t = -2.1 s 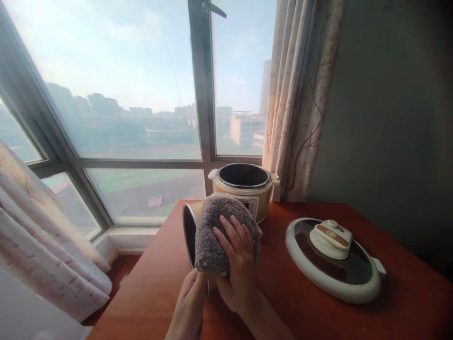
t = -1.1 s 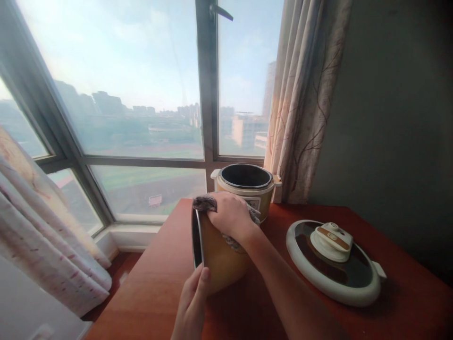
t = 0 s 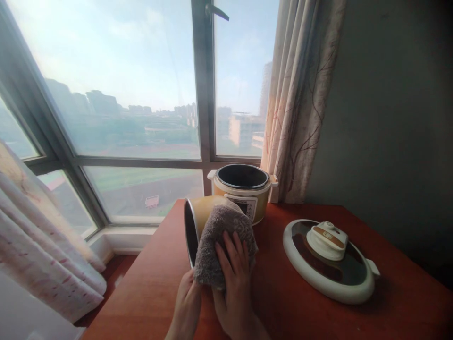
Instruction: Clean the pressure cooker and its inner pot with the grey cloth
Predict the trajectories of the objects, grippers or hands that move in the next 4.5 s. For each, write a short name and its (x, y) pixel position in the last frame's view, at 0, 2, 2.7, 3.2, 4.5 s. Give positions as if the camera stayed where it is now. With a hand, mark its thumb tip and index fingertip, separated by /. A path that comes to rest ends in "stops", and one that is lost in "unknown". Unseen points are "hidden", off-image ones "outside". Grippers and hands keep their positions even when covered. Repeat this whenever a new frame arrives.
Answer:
grey patterned cloth: (223, 242) (218, 228) (222, 227) (230, 200) (236, 248)
gold inner pot with black interior: (202, 231) (197, 245) (204, 251) (211, 243) (192, 240)
left hand: (208, 267)/(212, 274) (213, 284)/(220, 286) (208, 271)/(213, 269) (213, 279)/(218, 278) (163, 254)/(174, 241)
right hand: (217, 278)/(216, 245) (209, 262)/(206, 228) (209, 248)/(206, 218) (191, 200)/(198, 199) (235, 256)/(241, 237)

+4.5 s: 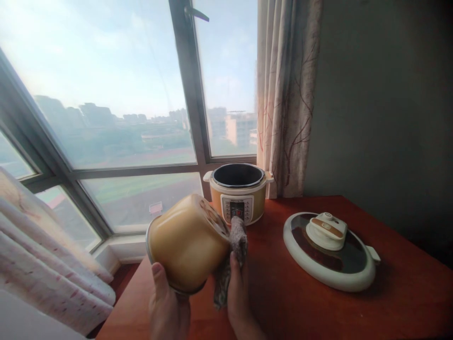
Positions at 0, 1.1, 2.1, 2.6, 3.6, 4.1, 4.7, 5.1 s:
grey patterned cloth: (235, 247) (210, 238) (251, 235) (251, 265) (244, 270) (242, 281) (246, 277) (246, 277)
gold inner pot with black interior: (190, 244) (184, 262) hidden hidden (175, 240) (189, 238) (234, 266) (234, 268)
left hand: (160, 261)/(172, 247) (164, 272)/(174, 260) unknown
right hand: (234, 256)/(239, 236) (203, 281)/(189, 242) (246, 238)/(233, 241) (260, 249)/(238, 252) (253, 251)/(247, 240) (254, 264)/(250, 246) (279, 238)/(270, 235) (278, 240)/(276, 230)

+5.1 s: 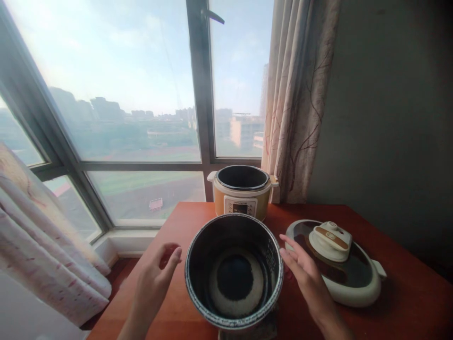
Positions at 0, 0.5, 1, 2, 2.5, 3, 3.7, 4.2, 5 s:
gold inner pot with black interior: (234, 271) (235, 270) (240, 171) (242, 165) (242, 169) (242, 172) (243, 177) (243, 184) (243, 188)
gold and white pressure cooker body: (242, 195) (242, 195) (242, 195) (242, 195) (242, 195) (242, 195) (241, 218) (242, 218) (241, 223)
left hand: (184, 250)/(182, 254) (200, 251)/(189, 268) (198, 163)/(193, 175) unknown
right hand: (282, 246)/(279, 235) (276, 254)/(275, 238) (285, 159)/(283, 145) (267, 159)/(268, 153) (267, 166)/(266, 163) (267, 169)/(267, 167) (273, 173)/(271, 172) (269, 184)/(269, 184) (272, 187)/(270, 187)

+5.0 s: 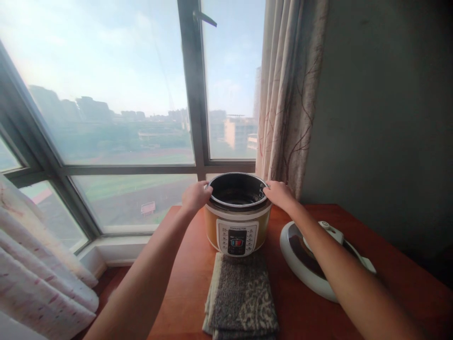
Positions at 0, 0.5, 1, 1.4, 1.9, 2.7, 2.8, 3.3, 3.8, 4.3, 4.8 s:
white and brown cooker lid: (320, 258) (320, 258) (320, 258) (320, 258) (320, 255) (319, 256) (320, 259) (318, 218) (241, 181) (227, 187) (230, 189)
right hand: (267, 189)/(266, 189) (265, 186)/(264, 185) (279, 188)/(277, 185) (307, 217)/(309, 218) (307, 233)/(313, 231) (307, 233)/(313, 229) (309, 230)/(314, 228) (326, 186)/(325, 184) (242, 154)/(250, 160) (222, 164)/(232, 165) (220, 167)/(231, 168)

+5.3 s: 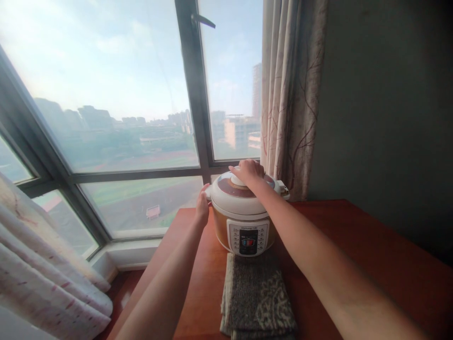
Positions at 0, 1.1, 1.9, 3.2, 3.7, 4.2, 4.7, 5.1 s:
gold and white pressure cooker body: (246, 230) (246, 230) (246, 229) (319, 241) (326, 246) (322, 243) (326, 247) (326, 247)
white and brown cooker lid: (244, 190) (244, 192) (244, 188) (316, 193) (326, 198) stops
left hand: (205, 190)/(209, 185) (205, 190)/(209, 186) (203, 191)/(207, 186) (266, 197)/(263, 190) (273, 198)/(270, 190) (272, 198)/(269, 190) (268, 222)/(266, 211) (247, 249)/(252, 245)
right hand: (229, 167)/(239, 169) (233, 169)/(240, 171) (286, 186)/(281, 193) unknown

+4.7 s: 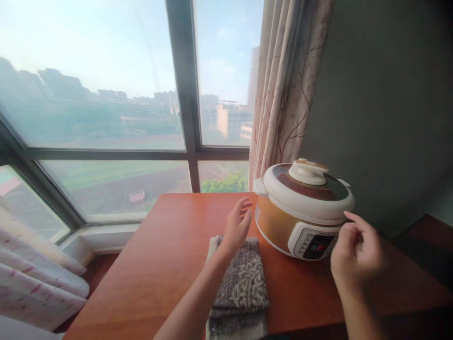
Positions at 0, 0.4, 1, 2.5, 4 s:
grey patterned cloth: (241, 285) (229, 288) (234, 291) (233, 288) (231, 283)
left hand: (251, 210)/(250, 199) (228, 235)/(234, 231) (224, 249)/(231, 244) (215, 243)/(220, 241) (216, 248)/(218, 251)
right hand: (343, 226)/(341, 213) (237, 240)/(228, 237) (239, 243)/(236, 238) (249, 241)/(242, 240) (228, 315)/(222, 293)

